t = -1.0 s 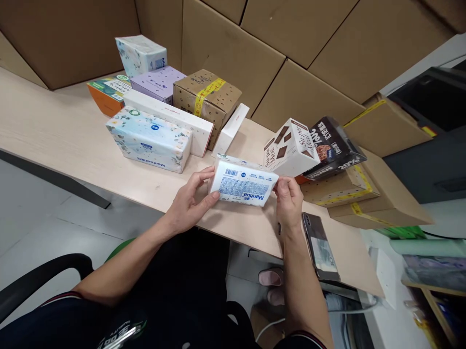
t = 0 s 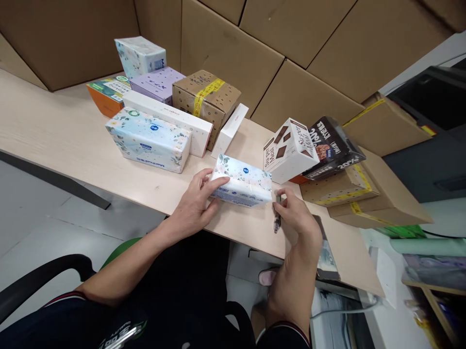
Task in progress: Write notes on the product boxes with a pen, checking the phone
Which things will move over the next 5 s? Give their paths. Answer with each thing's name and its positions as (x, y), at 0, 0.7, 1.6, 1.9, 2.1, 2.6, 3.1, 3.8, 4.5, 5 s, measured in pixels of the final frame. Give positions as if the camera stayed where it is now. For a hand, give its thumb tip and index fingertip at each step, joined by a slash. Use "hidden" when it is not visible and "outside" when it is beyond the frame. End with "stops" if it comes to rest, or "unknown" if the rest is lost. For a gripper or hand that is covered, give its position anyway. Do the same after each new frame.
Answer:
black pen: (277, 212) (308, 174) (275, 176) (276, 175) hidden (274, 207) (246, 210) stops
smartphone: (326, 251) (326, 251) (326, 251) (326, 251) (326, 251) (326, 251) (309, 232) (311, 238) (248, 225) (234, 225)
right hand: (274, 204)/(275, 198) (299, 165)/(278, 168) (258, 174)/(255, 183) (258, 174)/(254, 182) (275, 168)/(268, 179) (279, 199)/(272, 190) (293, 215)/(312, 206) (305, 232)/(326, 225) (283, 199)/(247, 190) (275, 195)/(246, 187)

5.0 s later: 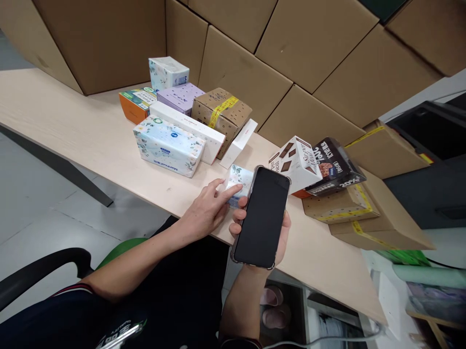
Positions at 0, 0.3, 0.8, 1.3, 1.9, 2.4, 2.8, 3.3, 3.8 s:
floral tissue pack: (245, 185) (245, 185) (246, 186) (252, 191) (252, 190) (260, 168) (263, 158) (272, 160) (272, 160)
smartphone: (262, 217) (262, 216) (265, 216) (313, 240) (319, 270) stops
flat white power bank box: (240, 142) (240, 142) (240, 142) (240, 142) (240, 142) (240, 142) (240, 142) (240, 140) (271, 166)
left hand: (223, 204)/(241, 187) (223, 205)/(241, 187) (223, 205)/(240, 186) (226, 206)/(240, 186) (226, 206)/(239, 188) (226, 205)/(231, 178) (226, 206)/(231, 181) (226, 206)/(233, 182) (226, 203)/(225, 174)
right hand: (281, 205)/(255, 195) (281, 205)/(252, 197) (285, 207)/(259, 193) (305, 241)/(316, 231) (274, 226)/(286, 197) (268, 175)/(274, 158) (256, 171)/(259, 160) (227, 147)/(235, 140) (301, 169)/(297, 155)

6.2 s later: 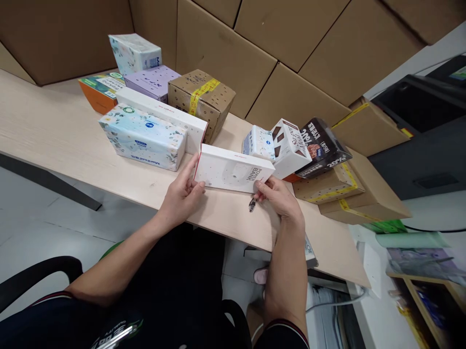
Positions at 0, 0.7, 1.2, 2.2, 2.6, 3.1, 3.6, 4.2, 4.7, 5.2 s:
black pen: (253, 203) (253, 203) (253, 203) (270, 187) (322, 193) (281, 193) (277, 192) (278, 195) (254, 201) (254, 201)
smartphone: (309, 250) (309, 250) (309, 250) (309, 250) (309, 250) (309, 250) (309, 250) (309, 250) (309, 250) (291, 229)
flat white power bank box: (234, 170) (232, 171) (231, 176) (228, 175) stops
left hand: (207, 185)/(198, 153) (205, 180)/(202, 160) (206, 184)/(199, 155) (208, 184)/(195, 165) stops
right hand: (254, 181)/(254, 181) (260, 175)/(258, 169) (266, 169)/(252, 172) (278, 191)/(272, 188) (302, 183)/(303, 180) (254, 182)/(252, 178) (252, 181)/(250, 176) (278, 180)/(274, 172) (264, 194)/(256, 185) (284, 227)/(296, 220)

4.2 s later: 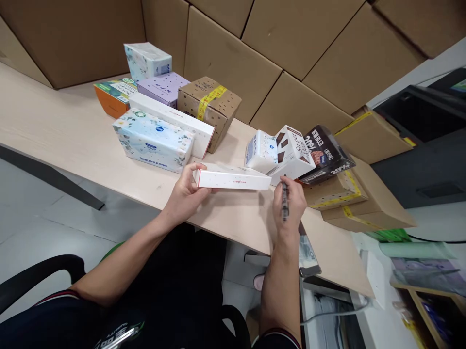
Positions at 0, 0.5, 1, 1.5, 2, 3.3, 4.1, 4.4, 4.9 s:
black pen: (285, 201) (259, 205) stops
smartphone: (307, 252) (307, 252) (293, 235) (315, 236) (260, 221) (252, 224) (304, 235) (300, 233) (315, 266)
flat white power bank box: (232, 178) (232, 178) (231, 177) (233, 177) (225, 178) (220, 178) (233, 179) (235, 184) (244, 198)
left hand: (215, 188)/(205, 170) (215, 188)/(204, 170) (214, 187)/(204, 169) (214, 188)/(203, 169) (214, 188)/(204, 169) (213, 188)/(203, 169) (214, 191)/(205, 172) (212, 191)/(204, 173) (205, 188)/(205, 163)
right hand: (282, 185)/(278, 177) (267, 198)/(260, 189) (287, 232)/(299, 226) (317, 231)/(322, 219) (279, 208)/(251, 194) (269, 209)/(235, 201) (295, 233)/(314, 224) (291, 233)/(306, 224) (264, 224)/(273, 209)

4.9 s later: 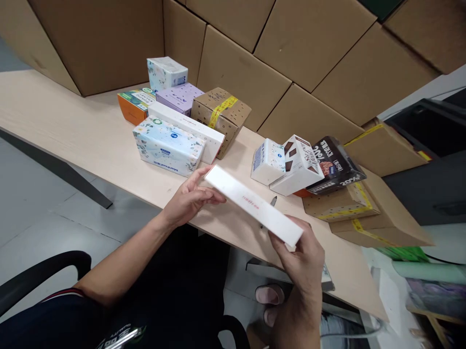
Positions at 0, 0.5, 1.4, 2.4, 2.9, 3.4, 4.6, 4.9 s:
black pen: (273, 202) (273, 202) (273, 202) hidden hidden hidden (262, 217) (290, 212)
flat white power bank box: (253, 205) (301, 140) (298, 147) stops
floral tissue pack: (169, 147) (169, 147) hidden (233, 187) (234, 185) (233, 185) (245, 192) (246, 190)
right hand: (271, 233)/(282, 218) (301, 161)/(325, 147) (222, 182)/(221, 173) (265, 188)/(259, 200) (258, 191)/(256, 196) (263, 189)/(262, 202) (275, 213)/(266, 209) (289, 212)/(289, 211)

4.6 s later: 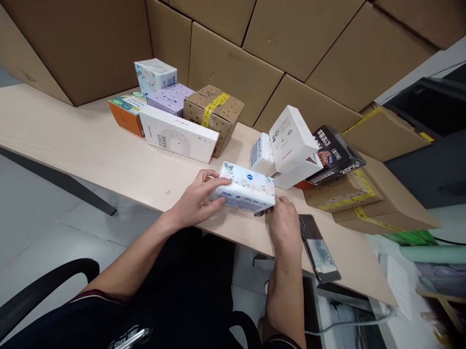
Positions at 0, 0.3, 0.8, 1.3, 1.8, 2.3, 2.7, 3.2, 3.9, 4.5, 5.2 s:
black pen: (262, 212) (289, 205) (286, 183) (279, 179) (279, 180) (321, 215) (270, 222) (264, 221) (264, 221) hidden hidden
smartphone: (319, 248) (319, 248) (319, 248) (319, 248) (319, 248) (319, 248) (319, 248) (309, 238) (347, 262) hidden hidden
floral tissue pack: (244, 189) (244, 187) (247, 193) (245, 192) (246, 193) (255, 193) (254, 192) (253, 192) (253, 193) (237, 183) (236, 181)
left hand: (223, 198)/(231, 183) (224, 199)/(231, 182) (228, 211)/(239, 193) (227, 210)/(237, 192) (227, 210)/(238, 192) (226, 203)/(237, 191) stops
right hand: (276, 207)/(267, 204) (289, 205)/(289, 205) (268, 171)/(265, 174) (259, 173)/(257, 180) (259, 173)/(256, 180) (308, 196)/(306, 192) (280, 210)/(273, 200) (302, 238)/(321, 230) (363, 264)/(335, 221) (279, 204)/(241, 194) (274, 199)/(240, 189)

